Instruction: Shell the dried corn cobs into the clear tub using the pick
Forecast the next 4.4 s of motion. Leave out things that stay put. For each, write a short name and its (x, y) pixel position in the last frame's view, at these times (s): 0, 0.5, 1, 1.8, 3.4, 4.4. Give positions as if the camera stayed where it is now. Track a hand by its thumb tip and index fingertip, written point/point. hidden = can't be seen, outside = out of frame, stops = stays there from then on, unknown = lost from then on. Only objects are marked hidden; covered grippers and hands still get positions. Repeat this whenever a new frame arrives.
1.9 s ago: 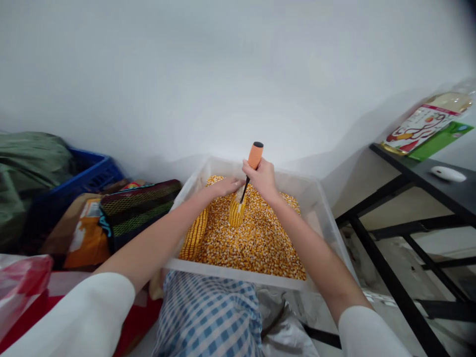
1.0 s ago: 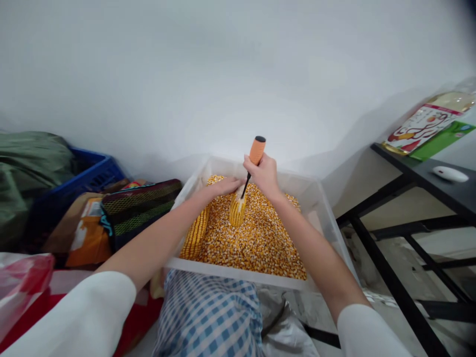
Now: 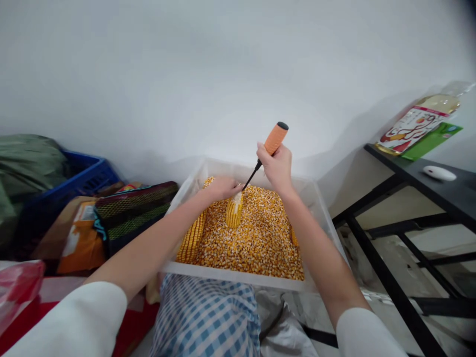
orange-handled pick: (269, 148) (264, 152) (266, 148) (265, 146) (249, 158) (263, 146)
right hand: (256, 148)/(262, 158) (252, 150)/(257, 160) (251, 149)/(256, 159) (247, 151)/(251, 159) (241, 154)/(247, 162) (245, 151)/(250, 159)

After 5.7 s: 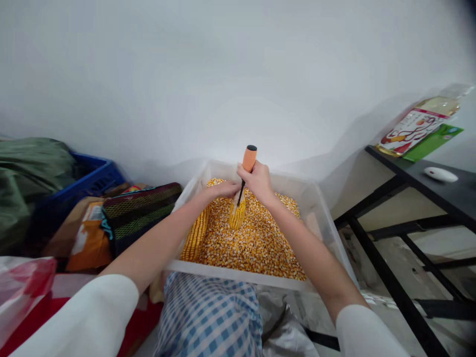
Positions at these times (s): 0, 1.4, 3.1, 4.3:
orange-handled pick: (248, 166) (251, 160) (257, 157) (252, 162)

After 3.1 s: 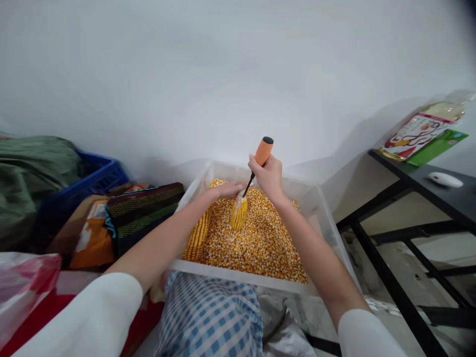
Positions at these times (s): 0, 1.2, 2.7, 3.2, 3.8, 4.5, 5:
orange-handled pick: (260, 159) (255, 163) (250, 167) (259, 160) (270, 153) (263, 158) (271, 153)
right hand: (251, 157)/(256, 166) (247, 161)/(252, 169) (242, 164)/(246, 168) (246, 161)/(251, 167) (260, 151)/(264, 161) (254, 156)/(260, 165) (257, 154)/(263, 163)

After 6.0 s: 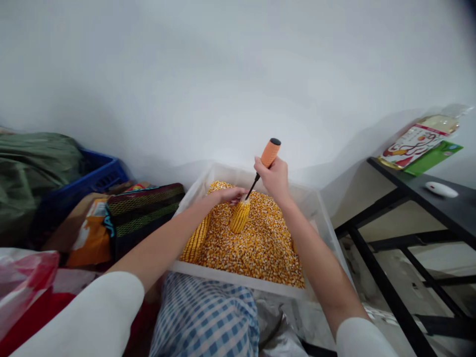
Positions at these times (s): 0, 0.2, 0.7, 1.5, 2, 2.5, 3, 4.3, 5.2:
orange-handled pick: (266, 161) (262, 163) (264, 164) (271, 159) (267, 162) (272, 164) (288, 174) (287, 191) (284, 193)
right hand: (255, 160)/(261, 169) (255, 160)/(262, 169) (256, 161)/(261, 169) (260, 158)/(264, 167) (261, 160)/(265, 168) (265, 160)/(268, 169) (282, 168)/(282, 180) (285, 185)/(284, 196) (280, 186)/(279, 197)

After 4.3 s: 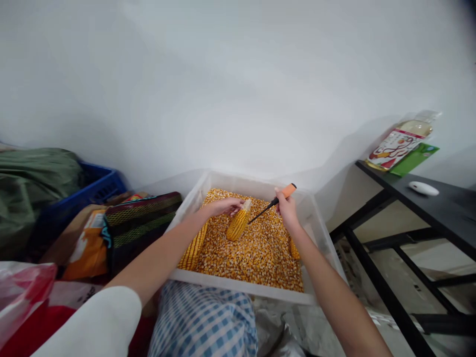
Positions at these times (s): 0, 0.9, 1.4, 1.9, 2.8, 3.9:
orange-handled pick: (281, 196) (278, 198) (279, 197) (284, 195) (271, 173) (267, 170)
left hand: (242, 208)/(246, 209) (244, 206)/(242, 209) (243, 207)/(246, 210) (244, 208)/(244, 209) (250, 200)/(243, 206) (247, 200)/(242, 203)
right hand: (278, 190)/(278, 201) (274, 192)/(274, 202) (275, 192)/(273, 202) (280, 189)/(279, 200) (264, 168)/(271, 176) (257, 169)/(264, 175)

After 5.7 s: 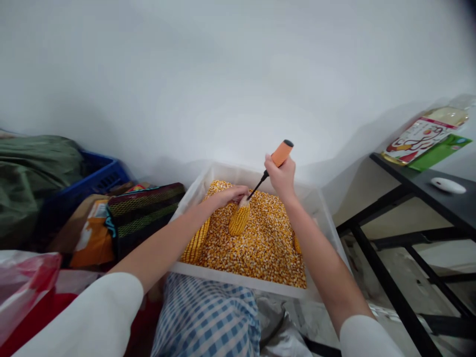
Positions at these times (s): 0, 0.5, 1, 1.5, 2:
orange-handled pick: (275, 161) (274, 162) (271, 166) (271, 179) (267, 184)
right hand: (267, 158)/(273, 165) (265, 160)/(272, 167) (263, 164)/(271, 173) (261, 175)/(268, 183) (255, 184)/(262, 191)

